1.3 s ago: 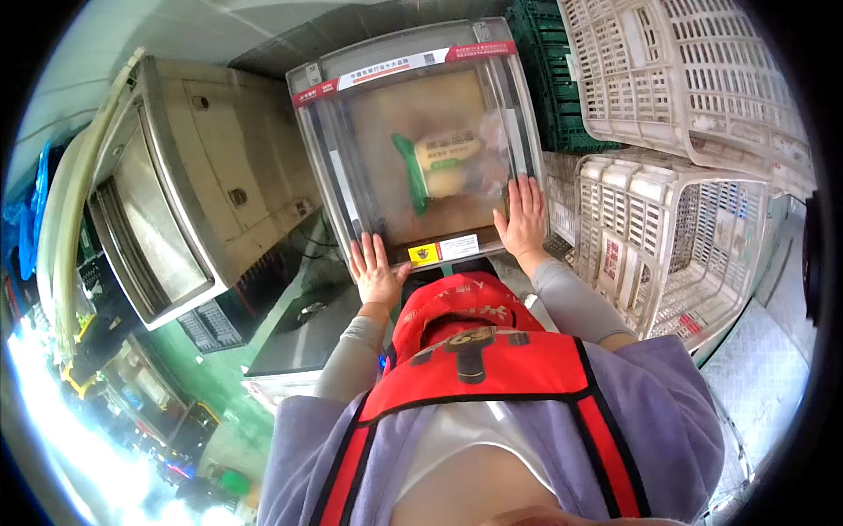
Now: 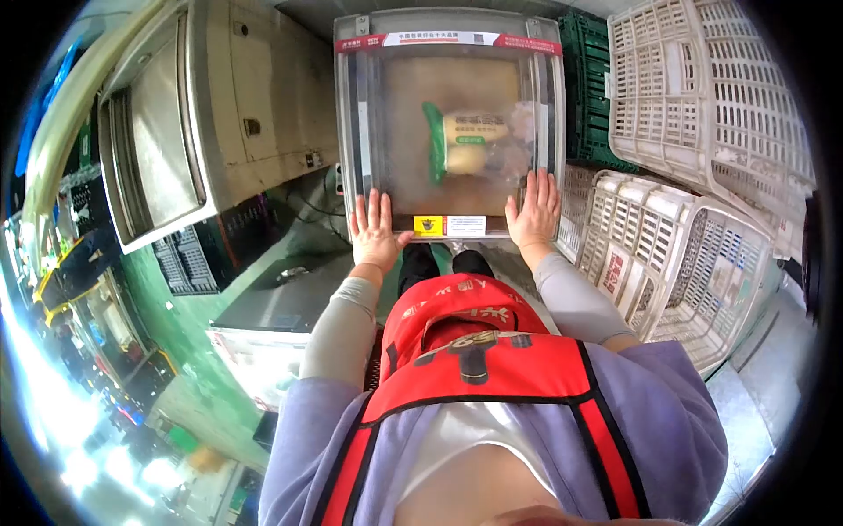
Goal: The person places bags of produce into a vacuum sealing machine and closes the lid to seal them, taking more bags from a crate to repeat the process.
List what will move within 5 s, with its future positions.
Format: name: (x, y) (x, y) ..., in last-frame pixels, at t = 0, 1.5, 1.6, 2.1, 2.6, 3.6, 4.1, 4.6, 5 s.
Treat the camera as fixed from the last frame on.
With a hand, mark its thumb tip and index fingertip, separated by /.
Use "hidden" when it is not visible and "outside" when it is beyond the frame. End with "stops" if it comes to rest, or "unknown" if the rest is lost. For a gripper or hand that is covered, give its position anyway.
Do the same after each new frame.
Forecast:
left hand: (409, 234)/(383, 195) (408, 376)/(397, 370) (419, 388)/(410, 382) (394, 401)/(383, 393) (392, 421)/(400, 412) (405, 413)/(397, 402) (412, 399)/(405, 386) (393, 383)/(383, 372) (383, 406)/(373, 393)
right hand: (512, 200)/(532, 174) (513, 189)/(529, 169) (508, 196)/(518, 174) (492, 241)/(481, 214) (487, 232)/(484, 209) (490, 240)/(482, 210) (489, 234)/(486, 206) (473, 335)/(472, 323) (489, 306)/(491, 301)

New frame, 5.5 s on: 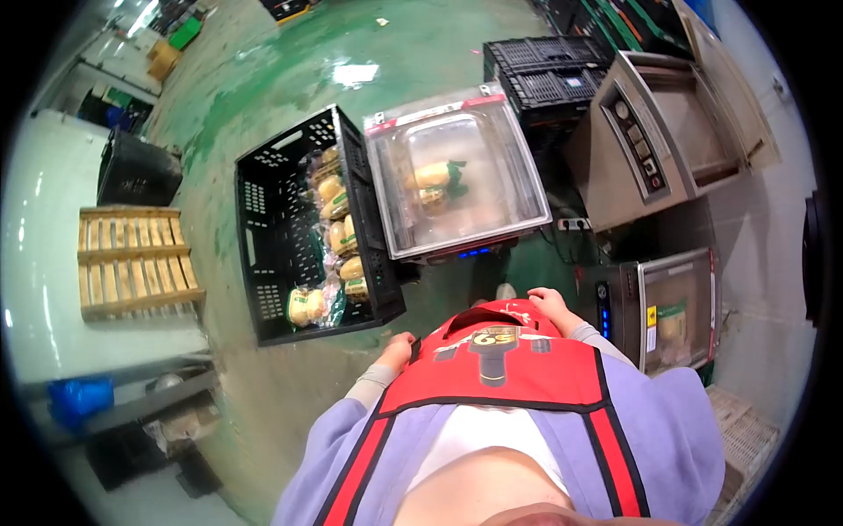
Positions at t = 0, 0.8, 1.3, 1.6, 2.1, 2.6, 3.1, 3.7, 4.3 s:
vacuum-sealed bag of lotus root: (436, 184) (436, 184) (436, 184) (436, 184) (432, 188) (433, 193) (448, 193) (451, 215) (458, 207)
left hand: (419, 342)/(413, 342) (435, 334)/(431, 338) (441, 322)/(435, 320) (400, 292)/(393, 287) (361, 284)/(356, 280) (361, 283)/(357, 279) (383, 267)/(377, 261) (398, 221)/(415, 207) (399, 198)/(420, 188)
right hand: (533, 298)/(531, 293) (570, 288)/(569, 286) (563, 282)/(562, 279) (521, 252)/(519, 247) (446, 178)/(441, 158) (444, 189)/(428, 167) (465, 192)/(459, 169) (489, 225)/(484, 179) (470, 137)/(464, 144)

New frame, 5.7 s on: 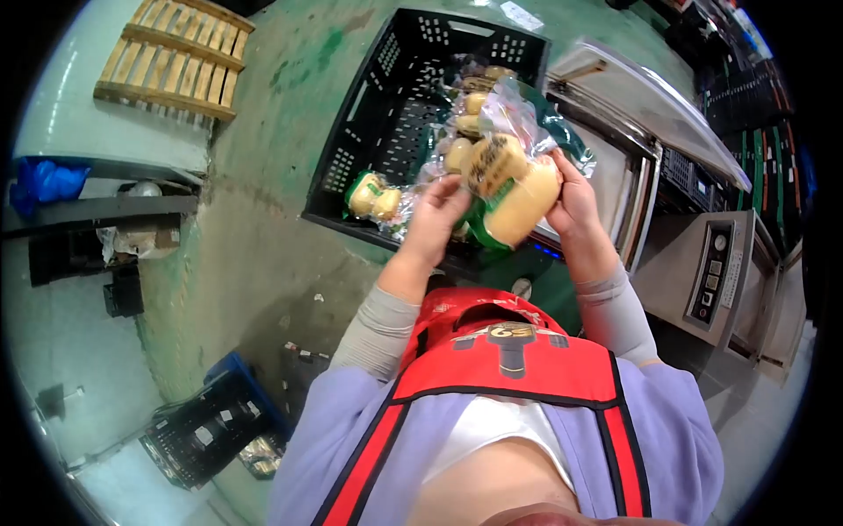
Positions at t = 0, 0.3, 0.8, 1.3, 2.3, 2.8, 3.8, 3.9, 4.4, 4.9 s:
vacuum-sealed bag of lotus root: (511, 174) (405, 148) (400, 161) (401, 158) (387, 162) stops
clear and green bag of lotus root: hidden hidden hidden hidden hidden outside (449, 155) (447, 153) (448, 163) (537, 159)
left hand: (463, 194)/(461, 182) (306, 188)/(307, 184) (334, 182)/(334, 175) (391, 177)/(389, 149) (466, 123)/(448, 97) (453, 168)/(437, 154) (437, 152)/(425, 136) (433, 156)/(419, 135) (417, 179)/(411, 169) (460, 147)/(454, 141)
right hand: (554, 151)/(535, 146) (437, 141)/(427, 138) (416, 170)/(413, 171) (408, 183)/(411, 190) (706, 142)/(700, 132) (627, 230)/(619, 224) (471, 154)/(476, 139) (469, 153)/(474, 138) (469, 161)/(469, 158) (614, 137)/(594, 132)

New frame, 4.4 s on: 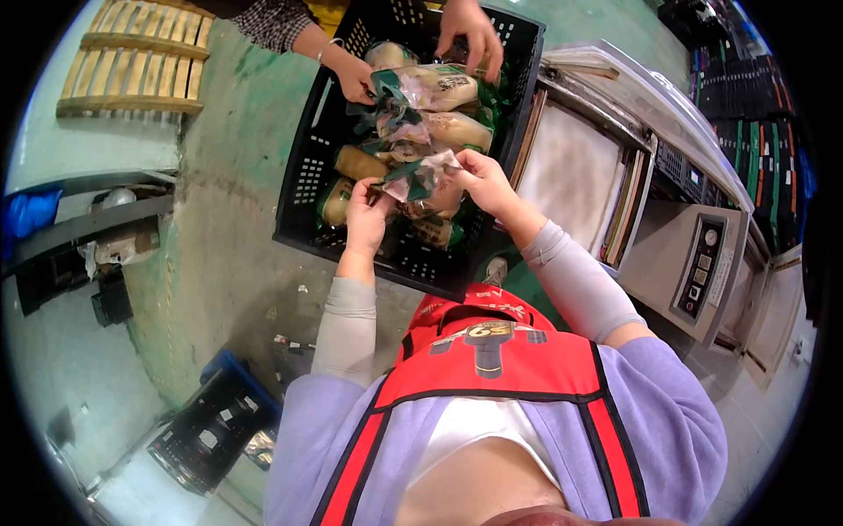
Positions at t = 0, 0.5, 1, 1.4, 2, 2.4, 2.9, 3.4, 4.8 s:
clear and green bag of lotus root: (425, 187) (531, 208) (658, 248) (694, 256) (683, 250) (658, 232) (623, 214) (577, 175) (565, 180)
left hand: (392, 193)/(385, 182) (440, 208)/(431, 198) (634, 262)/(634, 258) (684, 264)/(688, 260) (681, 242)/(687, 243) (631, 222)/(637, 211) (587, 227)/(590, 226) (546, 192)/(545, 188) (518, 195)/(513, 191)
right hand: (450, 172)/(449, 167) (628, 197)/(605, 188) (735, 264)/(732, 248) (752, 298)/(750, 282) (752, 290)/(747, 276) (717, 232)/(702, 227) (644, 191)/(636, 196) (582, 138)/(580, 146) (575, 141)/(572, 147)

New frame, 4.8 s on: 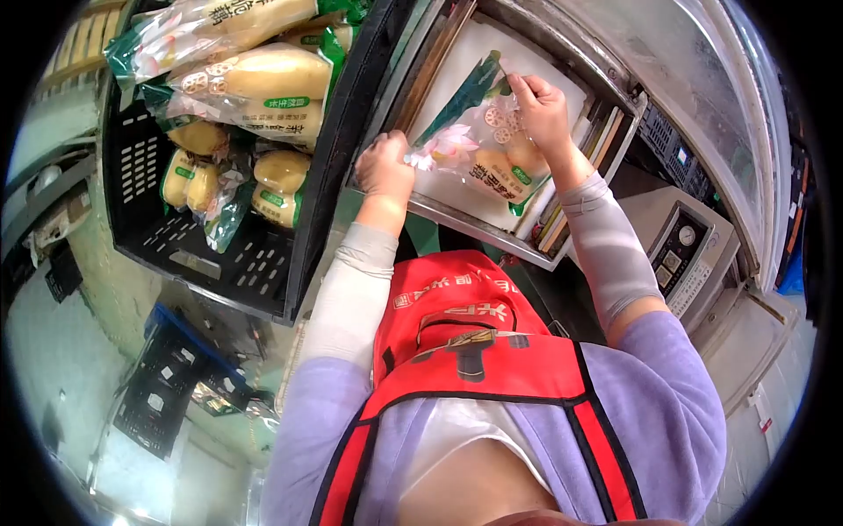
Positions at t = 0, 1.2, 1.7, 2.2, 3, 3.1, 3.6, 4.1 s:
clear and green bag of lotus root: (485, 138) (481, 135) (466, 133) (461, 127) (470, 116) (468, 116) (471, 114) (474, 111)
left hand: (408, 153)/(401, 147) (401, 148)/(397, 138) (379, 154)/(374, 145) (418, 149)/(428, 156) (419, 139)/(436, 141) (419, 139)/(437, 141) (381, 161)/(368, 148) (374, 160)/(367, 162)
right hand: (512, 79)/(507, 87) (507, 79)/(505, 91) (473, 68)/(474, 79) (452, 59)/(461, 69) (458, 67)/(465, 56) (440, 85)/(437, 65) (434, 108)/(418, 83) (421, 121)/(409, 88)

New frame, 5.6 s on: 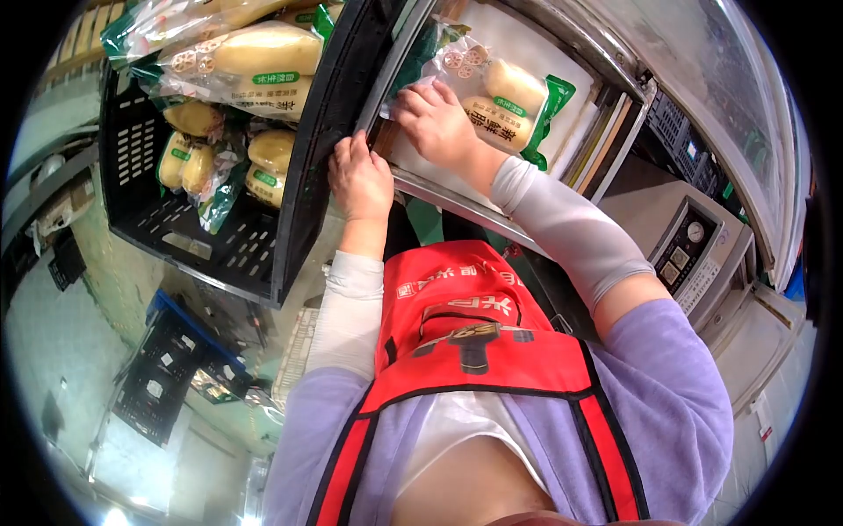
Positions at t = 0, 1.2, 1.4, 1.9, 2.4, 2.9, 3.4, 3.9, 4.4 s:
transparent vacuum sealer lid: (711, 92) (711, 92) (711, 92) (711, 92) (711, 92) (711, 92) (711, 92) (714, 91) (607, 132)
left hand: (374, 153)/(362, 135) (394, 166)/(369, 136) (395, 161)/(371, 135) (418, 171)/(404, 139) (416, 166)/(402, 132) (416, 163)/(401, 123) (401, 51)/outside unknown
right hand: (411, 126)/(398, 107) (446, 28)/(439, 9) (446, 38)/(432, 20) (498, 82)/(497, 60) unknown

